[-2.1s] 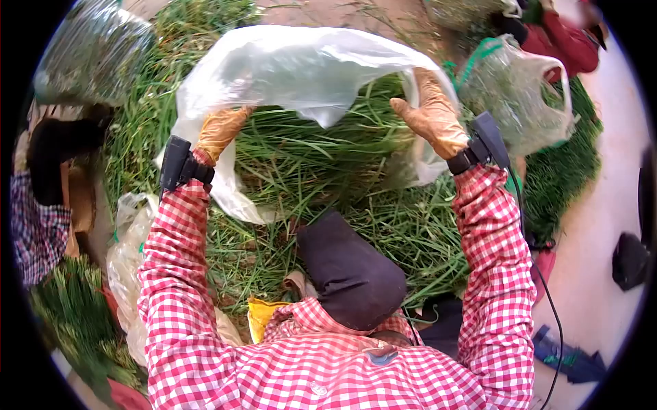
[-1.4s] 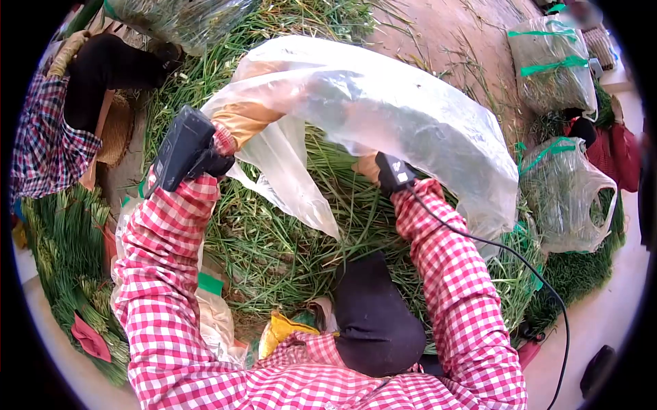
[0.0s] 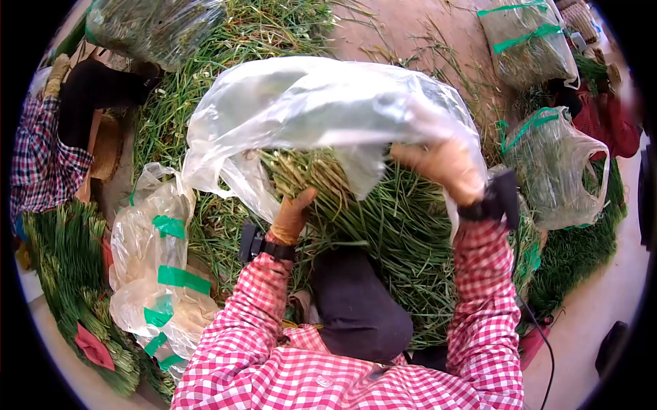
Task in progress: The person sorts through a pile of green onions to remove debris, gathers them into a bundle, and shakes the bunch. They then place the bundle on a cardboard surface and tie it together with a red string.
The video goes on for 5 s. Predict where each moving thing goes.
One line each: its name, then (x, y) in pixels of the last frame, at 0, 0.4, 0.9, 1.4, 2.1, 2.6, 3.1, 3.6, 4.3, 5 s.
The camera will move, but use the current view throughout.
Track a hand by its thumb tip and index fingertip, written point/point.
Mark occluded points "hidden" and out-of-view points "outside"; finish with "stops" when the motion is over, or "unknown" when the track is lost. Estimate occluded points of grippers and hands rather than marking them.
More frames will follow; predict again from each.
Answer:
large translucent white plastic bag: (328, 106) (392, 118) stops
bundle of green onions: (334, 190) (339, 195) (362, 200) (420, 199) (441, 211) (447, 217) (427, 217) (496, 312) (437, 409) (397, 347)
left hand: (312, 191)/(313, 172) (331, 221)/(329, 190) (344, 229)/(352, 209) (310, 171)/(318, 170) (438, 256)/(420, 170) (419, 212)/(430, 183) (426, 213)/(436, 196) (388, 195)/(402, 172) outside/(460, 378) (354, 371)/(373, 356)
right hand: (396, 159)/(404, 138) (390, 215)/(428, 159) (359, 254)/(411, 160) (439, 209)/(453, 161) (431, 231)/(461, 181) (437, 233)/(472, 190) (425, 239)/(451, 217) (557, 354)/(563, 339) (499, 407)/(510, 380) (523, 363)/(510, 362)

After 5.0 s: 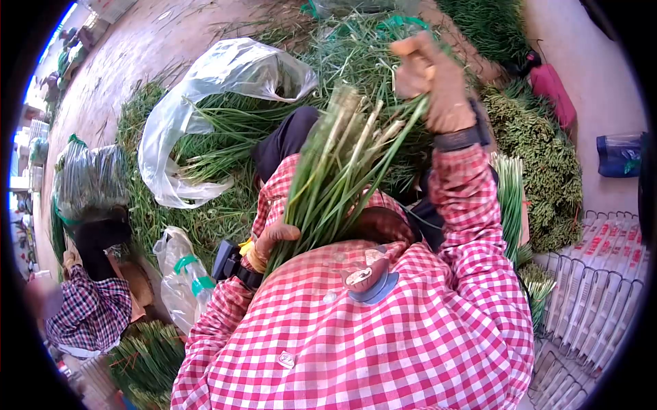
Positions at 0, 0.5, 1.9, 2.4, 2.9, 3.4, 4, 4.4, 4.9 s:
bundle of green onions: (323, 184) (301, 177) (343, 175) (307, 169) (305, 168) (316, 168) (314, 166) (311, 178) (284, 165)
left hand: (289, 235)/(309, 212) (277, 220)/(302, 198) (291, 215)/(312, 204) (262, 200)/(281, 189) (266, 206)/(286, 197) (263, 202)/(287, 190) (265, 202)/(283, 194) (257, 205)/(274, 195) (250, 200)/(259, 188)
right hand: (430, 35)/(401, 51) (496, 58)/(491, 52) (387, 85)/(381, 82) (446, 90)/(450, 80) (333, 156)/(341, 137) (387, 104)/(390, 90) (364, 158)/(365, 139) (386, 99)/(387, 99) (336, 172)/(346, 160)

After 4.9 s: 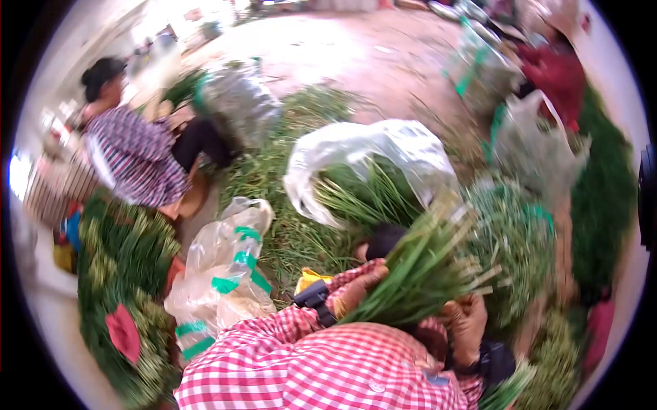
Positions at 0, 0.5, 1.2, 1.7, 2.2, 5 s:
bundle of green onions: (421, 269) (433, 281) (430, 287) (424, 308) (422, 299) (413, 276)
left hand: (382, 267)/(391, 265) (389, 281)/(404, 289) (397, 284)/(404, 280) (393, 306)/(399, 301) (376, 294)/(385, 287) (354, 271)/(361, 272)
right hand: (450, 302)/(457, 298) (485, 289)/(482, 290) (482, 281)/(501, 261) (465, 288)/(470, 285) (523, 262)/(527, 264) (519, 276)/(521, 270)

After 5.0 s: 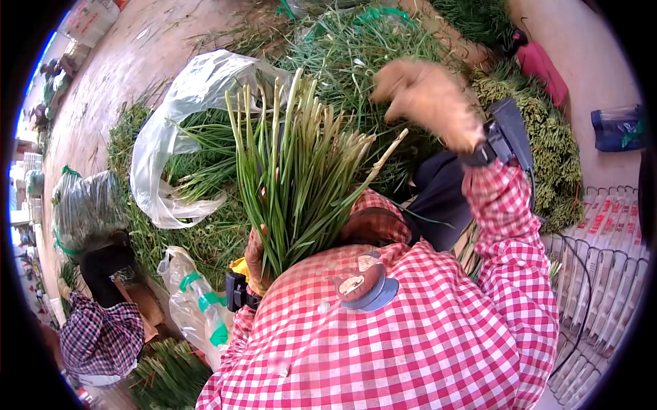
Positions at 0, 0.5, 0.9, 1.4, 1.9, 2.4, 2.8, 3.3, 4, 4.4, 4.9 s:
bundle of green onions: (298, 179) (299, 181) (314, 189) (308, 192) (296, 186) (302, 184) (344, 142) (333, 179) (284, 181) (272, 188) (284, 203)
left hand: (246, 234)/(255, 225) (255, 238)/(261, 221) (273, 230)/(281, 209) (288, 244)/(300, 214) (293, 250)/(294, 212) (275, 231)/(283, 206) (325, 224)/(318, 179) (272, 211)/(278, 180) (287, 241)/(295, 215) (261, 238)/(276, 220) (255, 249)/(288, 217)
right hand: (379, 85)/(378, 76) (337, 152)/(343, 158) (343, 146)/(350, 166) (511, 40)/(495, 33) (301, 165)/(314, 158) (448, 108)/(440, 108) (328, 165)/(310, 143) (338, 138)/(283, 133) (375, 119)/(378, 103) (318, 184)/(317, 134) (414, 39)/(406, 40)

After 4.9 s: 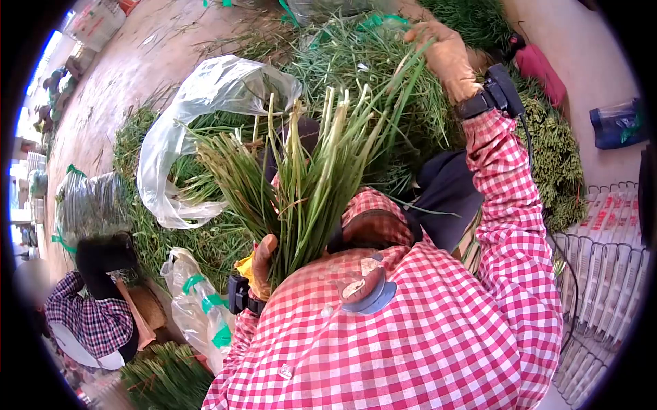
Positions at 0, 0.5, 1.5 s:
bundle of green onions: (293, 190) (293, 209) hidden
left hand: (261, 235)/(295, 205) (274, 253)/(310, 220) unknown
right hand: (416, 34)/(409, 36) (324, 189)/(321, 140) (310, 199)/(293, 133)

